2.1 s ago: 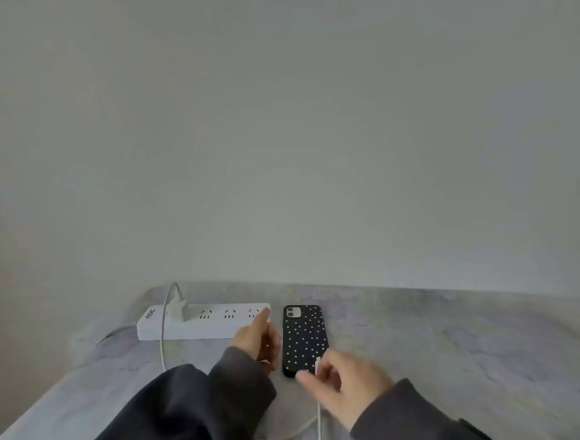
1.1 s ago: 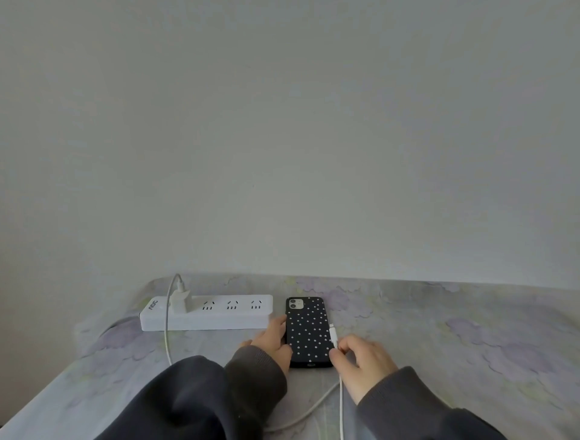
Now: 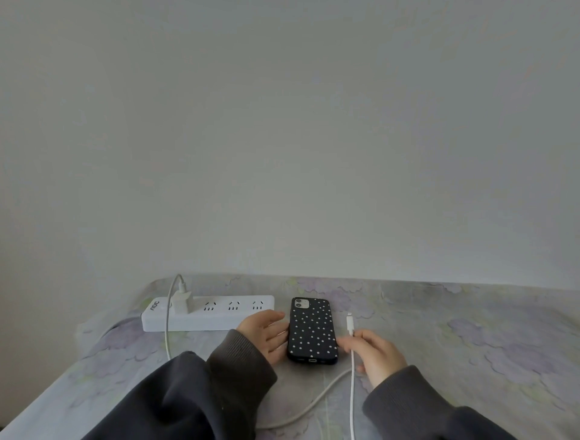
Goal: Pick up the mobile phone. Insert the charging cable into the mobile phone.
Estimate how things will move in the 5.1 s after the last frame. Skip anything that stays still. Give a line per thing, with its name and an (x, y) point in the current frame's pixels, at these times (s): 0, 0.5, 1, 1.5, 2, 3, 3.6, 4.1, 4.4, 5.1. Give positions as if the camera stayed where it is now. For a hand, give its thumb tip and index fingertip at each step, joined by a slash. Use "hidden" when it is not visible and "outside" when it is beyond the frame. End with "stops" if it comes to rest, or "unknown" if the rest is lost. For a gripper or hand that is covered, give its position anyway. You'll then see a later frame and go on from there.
white charging cable: (353, 358) (363, 354) (359, 350) (320, 387) (320, 387) (324, 388) stops
left hand: (284, 317)/(292, 314) (302, 323)/(301, 332) (303, 333)/(301, 335) (305, 328)/(305, 329) (304, 328)/(304, 332) (305, 339)/(305, 332) stops
right hand: (340, 342)/(347, 362) (355, 334)/(351, 338) (353, 320)/(354, 346) (307, 361)/(316, 397) (307, 359)/(317, 400) (309, 356)/(317, 393) (307, 356)/(314, 392) (307, 355)/(315, 393) stops

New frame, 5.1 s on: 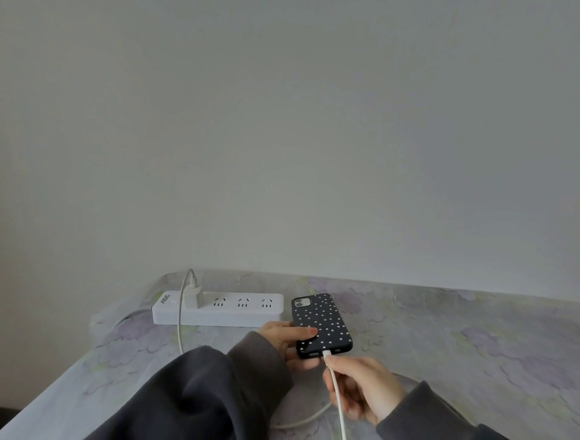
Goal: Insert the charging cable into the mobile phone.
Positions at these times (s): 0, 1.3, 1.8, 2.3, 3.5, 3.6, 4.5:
phone in black polka-dot case: (322, 325) (315, 297) (317, 301) (317, 303) (319, 308) (319, 308) (320, 327)
white charging cable: (337, 391) (341, 359) (342, 365) (340, 366) (339, 370) (339, 371) (332, 395)
left hand: (319, 340)/(318, 336) (314, 302)/(316, 309) (314, 305)/(316, 312) (315, 308)/(317, 314) (316, 312)/(316, 318) (316, 313)/(317, 319) (314, 328)/(310, 339)
right hand: (320, 356)/(331, 397) (318, 316)/(328, 353) (318, 319)/(327, 360) (319, 321)/(328, 365) (318, 326)/(326, 367) (317, 328)/(324, 366) (318, 349)/(325, 390)

